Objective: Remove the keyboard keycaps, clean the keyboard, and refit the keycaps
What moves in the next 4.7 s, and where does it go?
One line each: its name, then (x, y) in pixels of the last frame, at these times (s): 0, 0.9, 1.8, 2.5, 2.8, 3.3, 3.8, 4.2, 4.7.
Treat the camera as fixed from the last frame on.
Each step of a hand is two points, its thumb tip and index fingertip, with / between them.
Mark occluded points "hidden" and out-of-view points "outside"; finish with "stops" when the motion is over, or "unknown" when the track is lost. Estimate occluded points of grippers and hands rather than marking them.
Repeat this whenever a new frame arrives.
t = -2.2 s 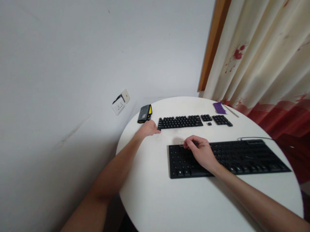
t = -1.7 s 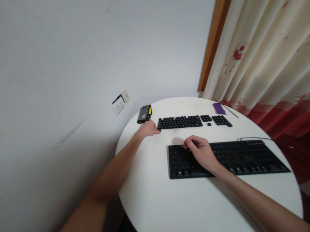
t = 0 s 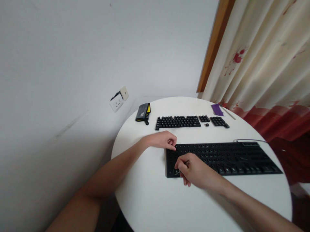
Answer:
wire keycap puller: (181, 167) (182, 166) (189, 140) (189, 139) (191, 138) (193, 139) stops
small black keycap: (177, 173) (178, 173) (181, 140) (180, 137) (180, 135) (161, 127) (161, 129) stops
left hand: (175, 151)/(172, 148) (175, 150)/(173, 149) (182, 139)/(185, 137) (185, 143)/(186, 140) (182, 137)/(184, 135) (164, 130)/(165, 128) (162, 132)/(162, 129) (163, 132)/(163, 128) (162, 132)/(161, 126)
right hand: (179, 166)/(177, 174) (181, 169)/(180, 171) (185, 139)/(184, 139) (187, 136)/(184, 136) stops

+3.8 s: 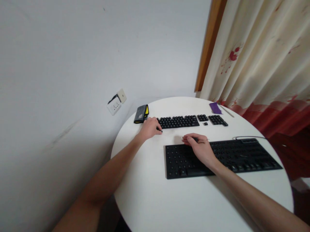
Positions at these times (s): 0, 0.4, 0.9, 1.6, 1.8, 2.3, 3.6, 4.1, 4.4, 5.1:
wire keycap puller: (192, 139) (192, 139) (192, 139) (191, 140) (191, 140) (191, 143) (188, 144) (185, 147) (191, 162) (192, 164)
left hand: (161, 133)/(161, 130) (162, 132)/(162, 129) (161, 133)/(159, 127) (160, 132)/(160, 121) (159, 128)/(158, 118) (159, 126)/(158, 115) (153, 122)/(152, 114) (160, 119)/(160, 119) (179, 149)/(182, 150) (181, 155)/(184, 154)
right hand: (186, 136)/(184, 137) (186, 136)/(184, 137) (186, 136)/(183, 138) (185, 137)/(182, 139) (185, 137)/(183, 138) (188, 139)/(185, 141) (186, 141)/(185, 144) (185, 148)/(185, 149) (185, 160)/(190, 163) (186, 167)/(193, 170)

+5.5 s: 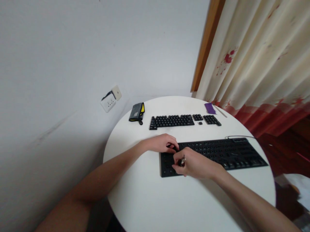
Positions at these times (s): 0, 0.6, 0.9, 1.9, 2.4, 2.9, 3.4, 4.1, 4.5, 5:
wire keycap puller: (182, 162) (184, 163) (184, 162) (185, 136) (184, 140) (186, 136) (188, 135) stops
small black keycap: (178, 171) (179, 171) (180, 169) (178, 135) (174, 136) (177, 136) (157, 121) (159, 127) stops
left hand: (175, 154)/(178, 152) (175, 153)/(178, 153) (174, 153)/(178, 153) (181, 140)/(181, 134) (179, 146)/(177, 138) (178, 136)/(179, 136) (161, 122)/(161, 121) (162, 130)/(162, 126) (162, 130)/(162, 121) (161, 129)/(162, 120)
right hand: (176, 167)/(184, 172) (182, 168)/(184, 170) (182, 166)/(183, 165) (182, 133)/(183, 138) (179, 138)/(178, 143) (182, 132)/(184, 137) (183, 132)/(185, 136) (186, 131)/(186, 135) (184, 132)/(185, 136) (183, 132)/(184, 136)

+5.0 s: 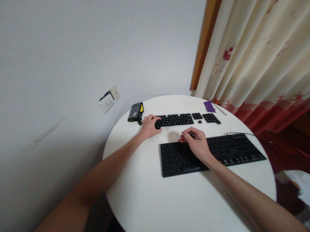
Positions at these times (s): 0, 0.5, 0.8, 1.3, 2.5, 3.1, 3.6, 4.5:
wire keycap puller: (187, 134) (189, 134) (196, 127) (202, 121) (194, 131) stops
left hand: (161, 129)/(161, 119) (161, 129)/(160, 119) (173, 134)/(174, 128) (191, 175)/(196, 155) (195, 171)/(196, 164) (193, 170)/(193, 165) stops
right hand: (182, 131)/(183, 135) (184, 130)/(184, 134) (192, 123)/(193, 127) (199, 118)/(200, 123) (187, 130)/(188, 132) stops

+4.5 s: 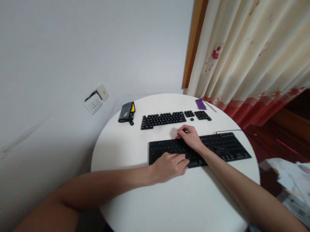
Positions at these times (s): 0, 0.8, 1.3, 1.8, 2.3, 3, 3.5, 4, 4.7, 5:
black space bar keycap: (187, 162) (187, 163) (173, 132) (166, 132) (165, 132) (164, 128) stops
left hand: (186, 167)/(187, 163) (187, 164)/(187, 162) (174, 135)/(175, 129) (167, 133)/(166, 131) (160, 132)/(160, 128) (161, 129)/(161, 128) (160, 128)/(160, 126) (159, 127)/(160, 126) (158, 123)/(160, 120) (139, 110)/(143, 107)
right hand: (178, 130)/(179, 133) (178, 130)/(179, 133) (178, 129)/(180, 133) (184, 124)/(178, 130) (184, 124)/(179, 130) (183, 125)/(178, 131) (183, 124)/(178, 132) (183, 124)/(178, 132) (183, 124)/(178, 131) (186, 122)/(180, 129)

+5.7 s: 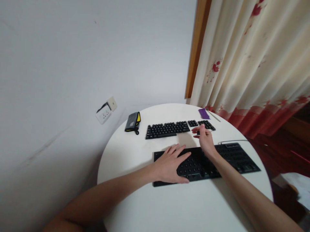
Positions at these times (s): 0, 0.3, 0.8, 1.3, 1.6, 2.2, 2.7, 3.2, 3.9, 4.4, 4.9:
black keyboard base: (206, 163) (204, 163) (194, 164) stops
wire keycap puller: (200, 130) (197, 132) (196, 132) (196, 132) (196, 133) (191, 131) (187, 132) (187, 132) (197, 156) (199, 170) (201, 171)
left hand: (189, 185)/(192, 154) (184, 183)/(190, 152) (169, 143)/(171, 135) (167, 140)/(169, 134) (166, 138)/(169, 133) (165, 137)/(168, 132) (163, 137)/(166, 129) (163, 138)/(165, 128) (181, 160)/(186, 159) (188, 181)/(191, 172) (188, 184)/(191, 172)
right hand: (202, 124)/(193, 132) (198, 126)/(191, 134) (197, 126)/(190, 134) (198, 126)/(190, 134) (198, 126)/(190, 134) (187, 129)/(183, 137) (182, 130)/(178, 137) (182, 130)/(178, 137) (196, 146)/(197, 156) (193, 162)/(197, 173) (193, 163)/(196, 173)

